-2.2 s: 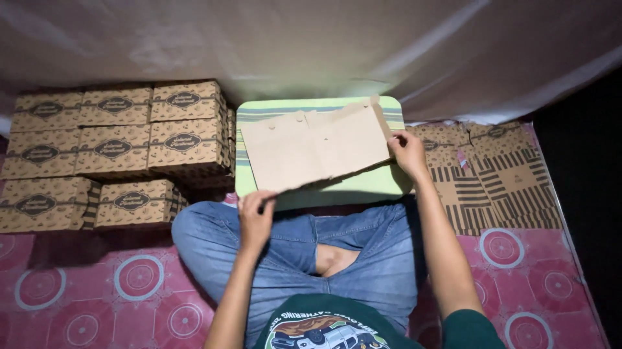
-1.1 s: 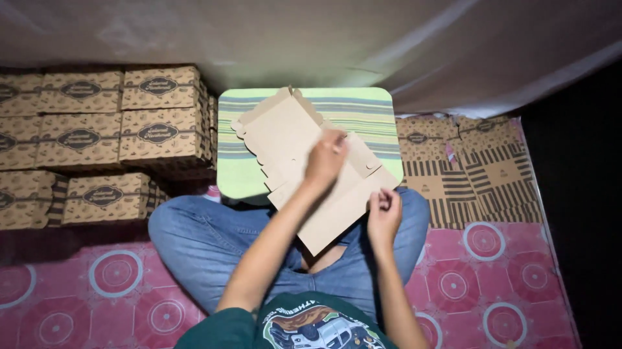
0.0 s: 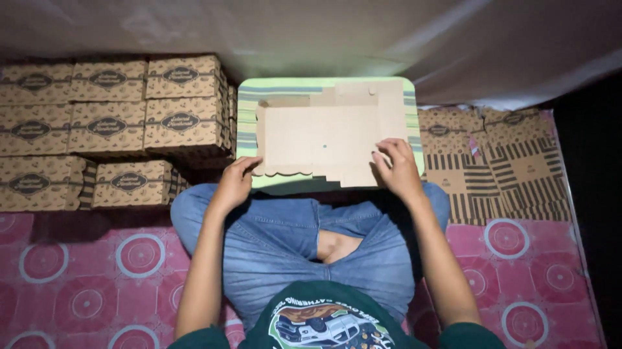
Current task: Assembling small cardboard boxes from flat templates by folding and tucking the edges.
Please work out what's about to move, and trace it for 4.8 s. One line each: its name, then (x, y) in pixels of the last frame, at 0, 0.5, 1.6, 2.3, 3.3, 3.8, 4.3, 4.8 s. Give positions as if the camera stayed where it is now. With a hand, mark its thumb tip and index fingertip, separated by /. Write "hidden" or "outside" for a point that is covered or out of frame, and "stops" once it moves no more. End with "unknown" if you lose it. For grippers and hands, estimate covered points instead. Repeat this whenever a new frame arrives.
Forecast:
left hand: (248, 173)/(264, 158) (259, 167)/(260, 164) (261, 167)/(268, 152) (280, 171)/(271, 156) (315, 158)/(283, 161) (314, 161)/(289, 163) stops
right hand: (373, 157)/(376, 147) (349, 179)/(347, 170) (291, 158)/(289, 154) (301, 159)/(304, 149) (327, 157)/(338, 124) (341, 164)/(351, 130) (365, 191)/(367, 155) (354, 164)/(353, 160)

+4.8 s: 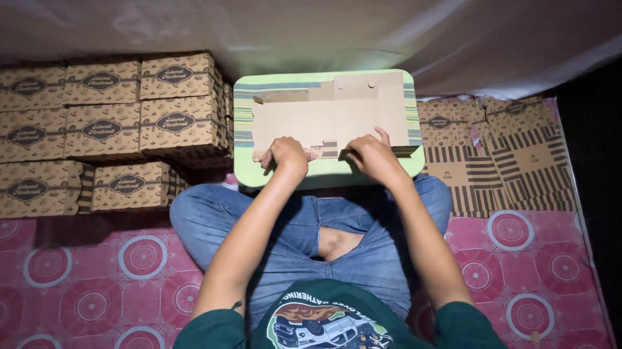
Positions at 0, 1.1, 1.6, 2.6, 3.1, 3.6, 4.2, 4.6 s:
brown cardboard box template: (331, 120) (332, 122) (329, 118) (332, 117) (329, 122) (326, 125) (319, 123) (317, 128)
left hand: (308, 158)/(286, 155) (310, 157)/(288, 155) (311, 155)/(279, 158) (298, 154)/(279, 133) (349, 175)/(353, 152) (359, 135)/(357, 114) (348, 120)/(353, 95) (346, 142)/(345, 119)
right hand: (351, 158)/(351, 154) (372, 145)/(386, 122) (401, 137)/(418, 119) (393, 145)/(403, 102) (391, 148)/(388, 110) (388, 153)/(386, 115) (352, 147)/(365, 127) (348, 125)/(365, 105)

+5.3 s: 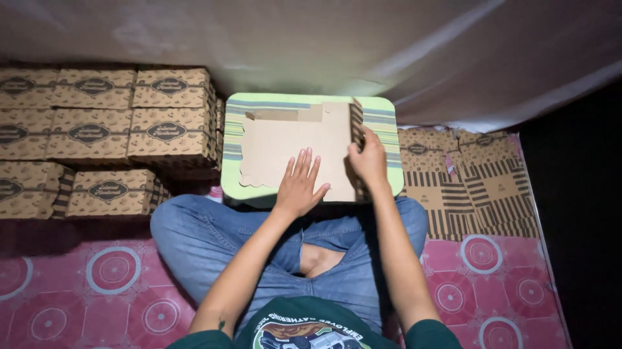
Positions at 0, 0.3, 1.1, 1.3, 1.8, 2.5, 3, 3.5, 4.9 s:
brown cardboard box template: (306, 152) (310, 152) (313, 148) (295, 146) (289, 144) (293, 137) (291, 141) (290, 148) (323, 149)
left hand: (329, 185)/(318, 158) (328, 171)/(315, 140) (314, 187)/(312, 126) (285, 167)/(296, 145) (286, 167)/(291, 146) (237, 158)/(239, 139) (275, 136)/(273, 122) (261, 125)/(255, 128) (265, 147)/(239, 124)
right hand: (353, 146)/(361, 128) (370, 146)/(368, 139) (382, 129)/(364, 121) (316, 144)/(307, 133) (301, 192)/(309, 169) (298, 114)/(317, 97) (297, 137)/(313, 120) (305, 178)/(317, 153) (370, 196)/(389, 194)

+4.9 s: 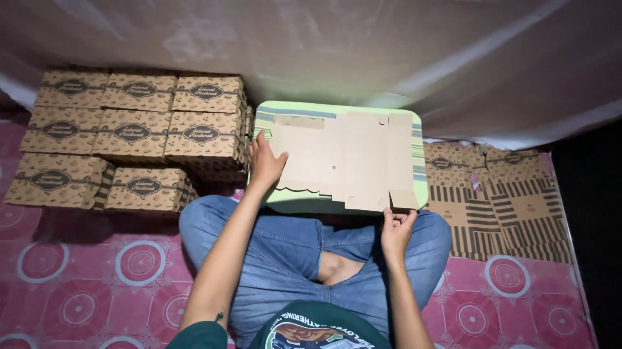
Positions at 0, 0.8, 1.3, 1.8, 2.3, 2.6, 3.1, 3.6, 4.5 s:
brown cardboard box template: (342, 160) (346, 158) (341, 153) (346, 151) (348, 153) (351, 153) (347, 154) (356, 149) (368, 150)
left hand: (286, 155)/(263, 131) (310, 161)/(287, 139) (297, 181)/(284, 153) (280, 177)/(281, 173) (288, 187)/(288, 179) (291, 186)/(289, 169) (292, 166)/(283, 146) (301, 157)/(299, 141) (345, 155)/(332, 136)
right hand: (387, 209)/(407, 208) (370, 203)/(373, 195) (322, 181)/(329, 164) (280, 116)/(289, 116) (286, 120)/(289, 111) (283, 130)/(285, 121) (295, 188)/(297, 165) (320, 200)/(331, 176) (369, 174)/(378, 164)

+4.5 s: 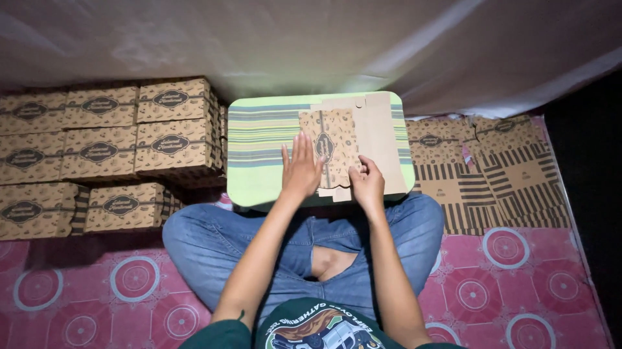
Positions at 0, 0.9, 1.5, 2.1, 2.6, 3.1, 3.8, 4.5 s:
brown cardboard box template: (348, 145) (351, 147) (326, 151) (325, 151) (314, 134) (321, 167) (319, 152) (314, 155)
left hand: (323, 154)/(308, 136) (325, 210)/(306, 184) (268, 193)/(237, 176) (272, 157)/(255, 146) (249, 102)/(248, 82) (283, 151)/(266, 128) (276, 217)/(262, 203) (280, 210)/(276, 200)
right hand: (352, 170)/(361, 157) (351, 165)/(360, 152) (368, 185)/(375, 169) (382, 149)/(403, 131) (376, 150)/(381, 131) (356, 167)/(359, 167) (373, 213)/(379, 207) (355, 207)/(359, 203)

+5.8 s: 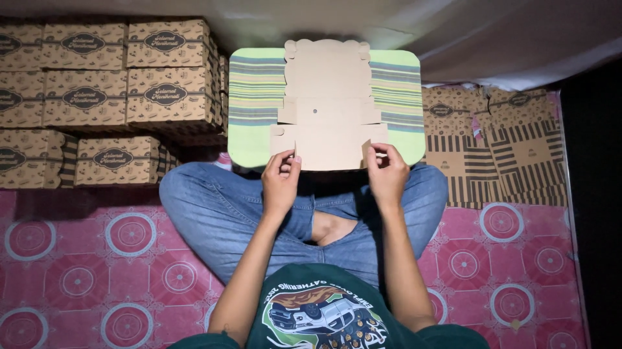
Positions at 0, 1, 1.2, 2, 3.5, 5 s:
left hand: (297, 159)/(294, 152) (300, 162)/(298, 160) (288, 163)/(291, 168) (300, 168)/(302, 165) (298, 170)/(299, 169) (293, 171)/(290, 161)
right hand: (371, 151)/(372, 146) (297, 180)/(300, 163) (302, 172)/(303, 161) (304, 172)/(306, 164) (303, 177)/(303, 170) (306, 168)/(302, 160)

